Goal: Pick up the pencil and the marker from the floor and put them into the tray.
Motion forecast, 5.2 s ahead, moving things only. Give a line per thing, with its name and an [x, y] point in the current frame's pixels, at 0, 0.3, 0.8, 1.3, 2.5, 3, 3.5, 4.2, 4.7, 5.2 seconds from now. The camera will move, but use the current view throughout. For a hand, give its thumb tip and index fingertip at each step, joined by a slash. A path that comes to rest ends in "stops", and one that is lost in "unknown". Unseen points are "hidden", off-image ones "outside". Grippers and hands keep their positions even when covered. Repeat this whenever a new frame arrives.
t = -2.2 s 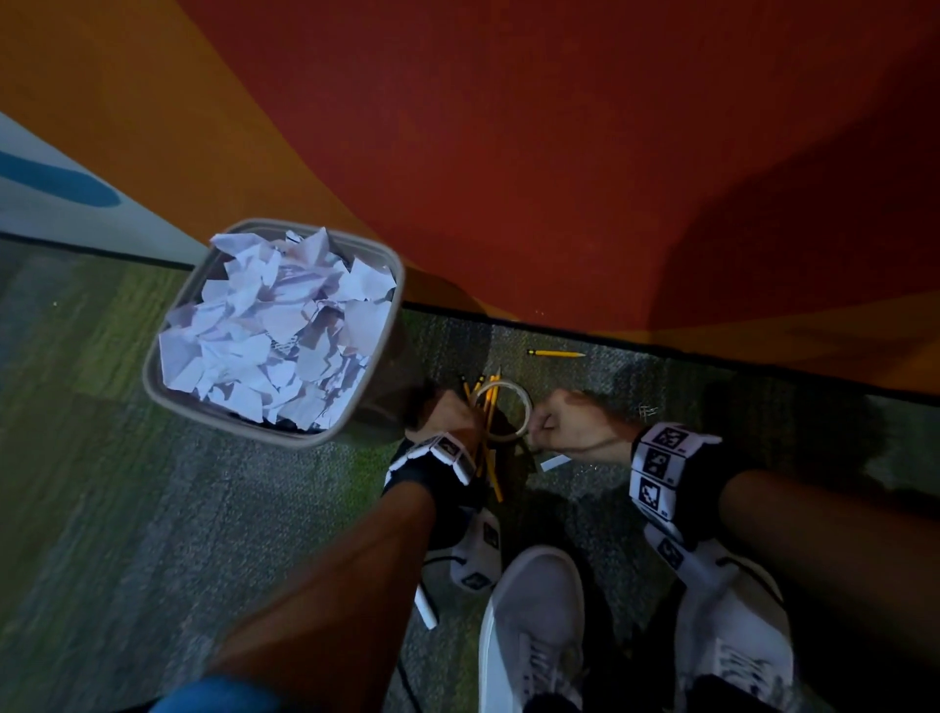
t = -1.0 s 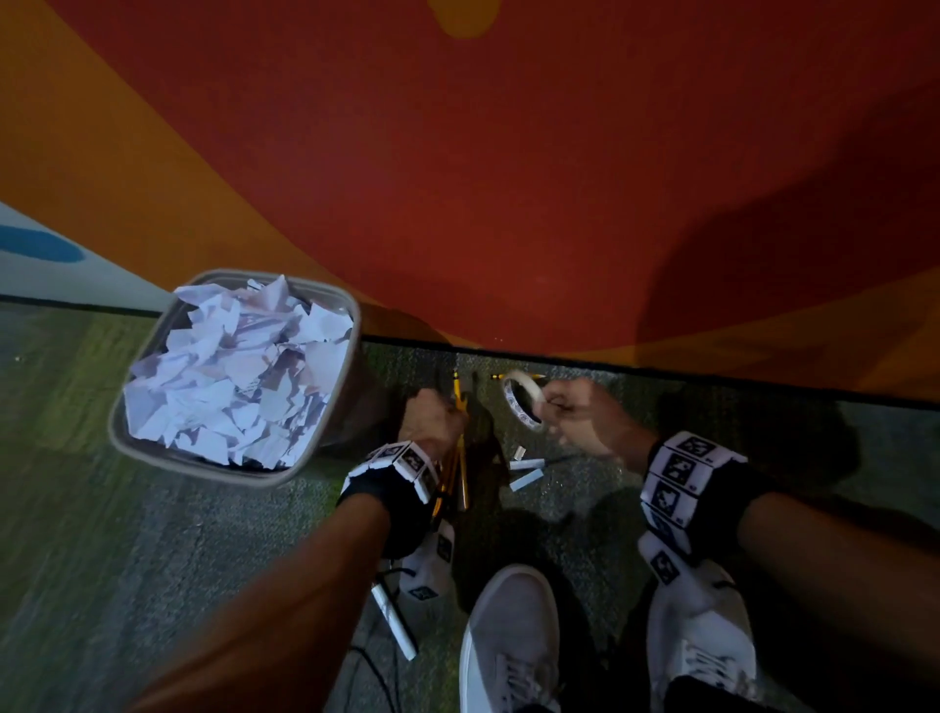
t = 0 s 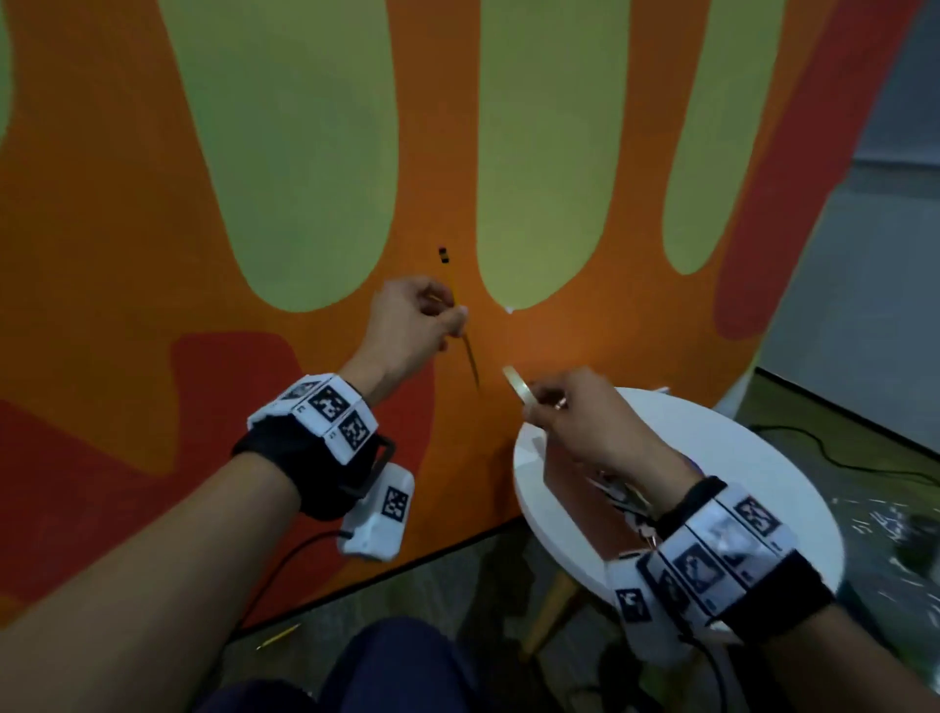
roll of white tape: [521, 390] [602, 449] hidden hidden hidden hidden hidden hidden hidden hidden
long yellow pencil: [461, 320] [531, 355] [561, 382] hidden hidden hidden hidden hidden hidden [548, 392]
long yellow pencil: hidden hidden hidden hidden hidden [232, 698] [233, 666] [264, 643] [257, 575] [300, 442]
long yellow pencil: hidden hidden hidden hidden hidden hidden hidden hidden [230, 611] [283, 447]
left hand: [468, 308]/[456, 307] [538, 343]/[528, 348] [554, 362]/[557, 363] [405, 373]/[407, 380] [237, 671]/[226, 691] [241, 706]/outside [223, 630]/[220, 638] [239, 686]/[229, 696] [235, 586]/[231, 590] [298, 413]/[286, 432]
right hand: [532, 412]/[535, 423] [610, 475]/[627, 471] [585, 374]/[589, 384] [439, 384]/[441, 388] [251, 674]/[264, 666] [231, 706]/[243, 702] [229, 678]/[236, 673] [254, 652]/[263, 650] [243, 579]/[263, 581] [293, 437]/[317, 449]

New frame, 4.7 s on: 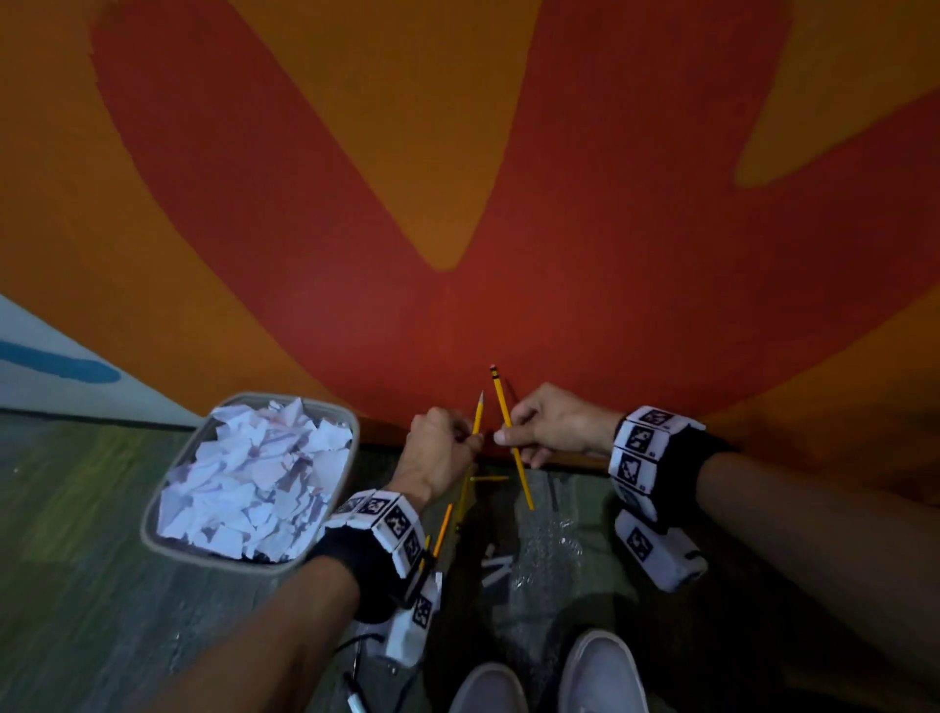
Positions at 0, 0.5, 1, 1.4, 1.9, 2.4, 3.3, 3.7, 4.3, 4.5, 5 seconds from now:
long yellow pencil: [513, 438] [846, 307] hidden hidden outside hidden hidden hidden hidden hidden hidden
long yellow pencil: [470, 459] [734, 297] hidden hidden outside hidden hidden hidden hidden hidden hidden
long orange-yellow pencil: hidden hidden hidden hidden hidden hidden [438, 545] [446, 519] [489, 458] [568, 415] hidden
short yellow pencil: [489, 479] [489, 479] [489, 479] [489, 479] [489, 479] [489, 479] [489, 479] [489, 479] [544, 461] [625, 447] outside
left hand: [481, 435]/[477, 439] [801, 225]/[760, 264] unknown
right hand: [496, 435]/[515, 445] [804, 285]/[814, 329] unknown

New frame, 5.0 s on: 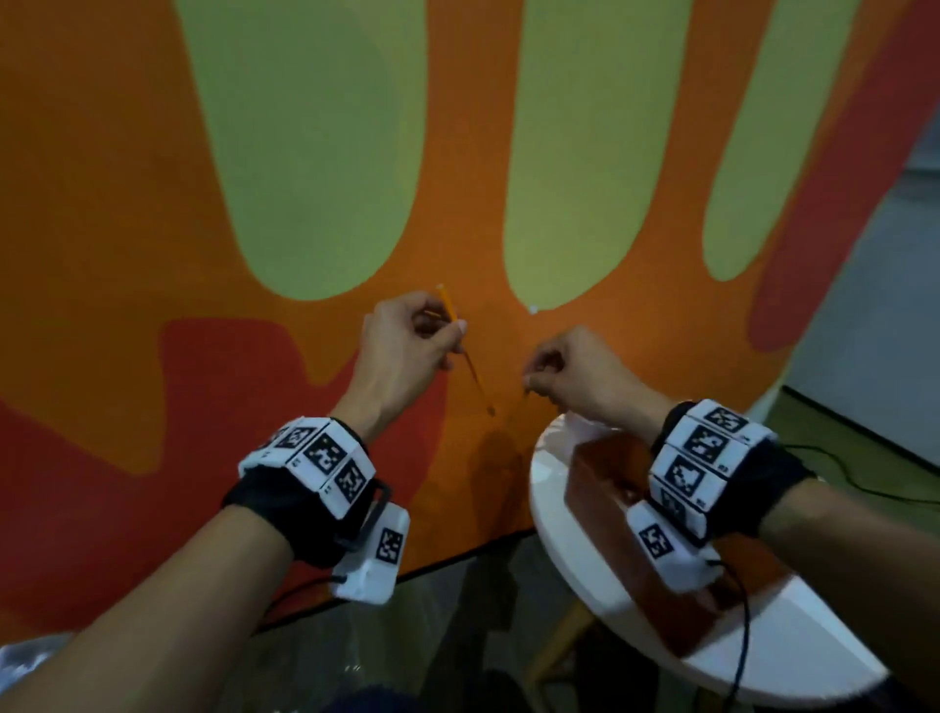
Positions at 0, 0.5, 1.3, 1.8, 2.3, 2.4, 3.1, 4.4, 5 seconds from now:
long orange-yellow pencil: [466, 350] [585, 378] hidden hidden hidden hidden hidden hidden hidden
short yellow pencil: [529, 388] [625, 397] hidden hidden hidden hidden hidden hidden hidden
long yellow pencil: hidden hidden hidden hidden hidden hidden outside [416, 392] [627, 372]
long yellow pencil: hidden hidden hidden hidden hidden hidden hidden [359, 395] [585, 352]
left hand: [468, 320]/[459, 324] [589, 358]/[589, 356] [299, 479]/[292, 489] [169, 710]/[181, 707] outside outside outside [373, 357]/[367, 366] [581, 340]/[585, 343]
right hand: [535, 376]/[542, 382] [627, 386]/[627, 385] [341, 472]/[340, 465] [249, 654]/[246, 653] [274, 692]/[279, 704] outside outside [409, 361]/[435, 384] [639, 338]/[635, 345]

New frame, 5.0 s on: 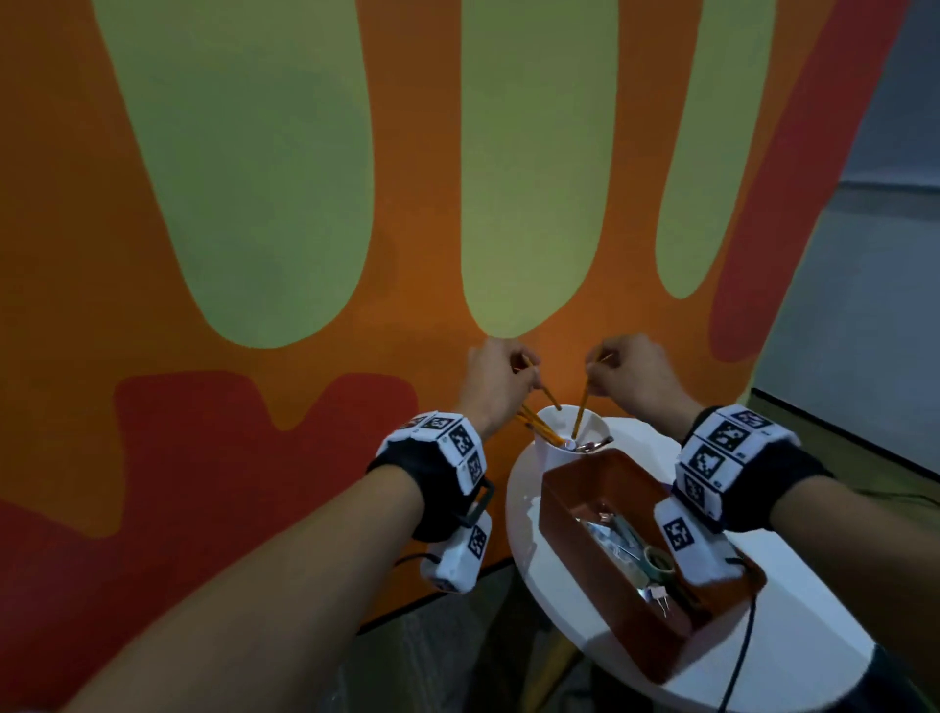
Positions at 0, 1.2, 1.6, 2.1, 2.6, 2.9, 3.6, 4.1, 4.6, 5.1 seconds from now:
gray and black stapler: outside outside outside outside outside outside [193, 620] [426, 447] [613, 496] [608, 508]
strip of staples: outside outside outside outside outside outside [272, 585] [514, 468] hidden hidden
left hand: [538, 372]/[542, 375] [225, 564]/[221, 581] outside outside outside outside [213, 632]/[194, 587] [454, 443]/[441, 396] [626, 485]/[595, 466] [569, 482]/[552, 493]
right hand: [594, 367]/[591, 373] [261, 557]/[265, 558] outside outside outside outside [282, 588]/[282, 585] [536, 485]/[533, 488] [672, 491]/[661, 503] [607, 485]/[595, 491]

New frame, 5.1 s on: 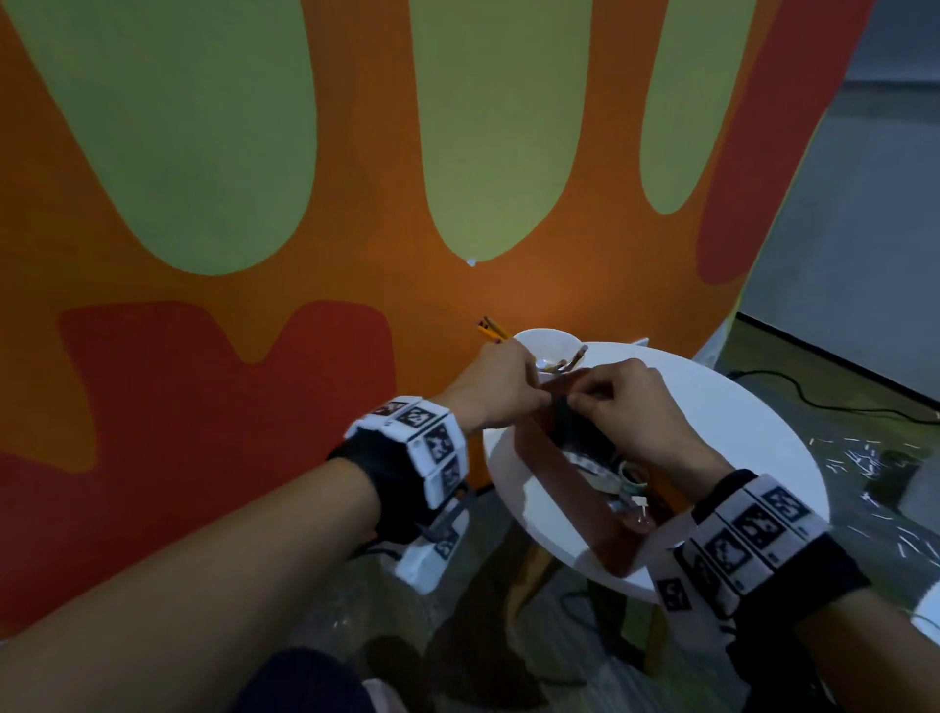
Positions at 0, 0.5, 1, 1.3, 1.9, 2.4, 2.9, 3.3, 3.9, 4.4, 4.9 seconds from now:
strip of staples: [278, 698] [278, 698] [278, 698] [278, 698] [278, 698] [207, 597] [325, 401] [576, 409] hidden hidden hidden
strip of staples: [274, 684] [274, 684] [274, 684] [274, 684] [274, 684] [259, 579] [391, 407] [620, 410] hidden hidden hidden
left hand: [536, 397]/[519, 408] [229, 495]/[222, 507] [177, 681]/[182, 681] [247, 712]/[243, 712] [267, 704]/[265, 696] [212, 606]/[200, 604] [323, 412]/[325, 400] [558, 414]/[563, 405] [309, 414]/[308, 410] outside outside
right hand: [574, 399]/[562, 405] [267, 476]/[267, 478] [257, 614]/[252, 625] [273, 666]/[261, 670] [287, 667]/[284, 672] [279, 574]/[273, 575] [421, 410]/[416, 408] [645, 419]/[634, 423] [320, 438]/[327, 443] [166, 671]/[169, 677] outside

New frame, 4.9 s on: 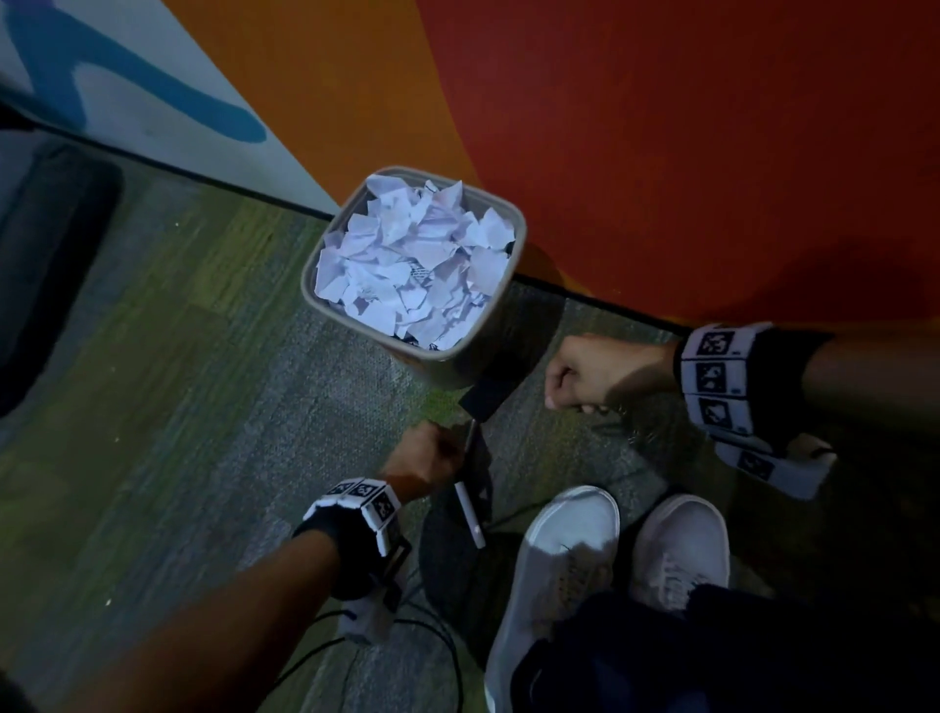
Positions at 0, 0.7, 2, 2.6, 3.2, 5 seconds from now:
left hand: [452, 459]/[452, 471] [465, 487]/[446, 481] unknown
right hand: [546, 400]/[556, 406] [490, 435]/[466, 434] unknown

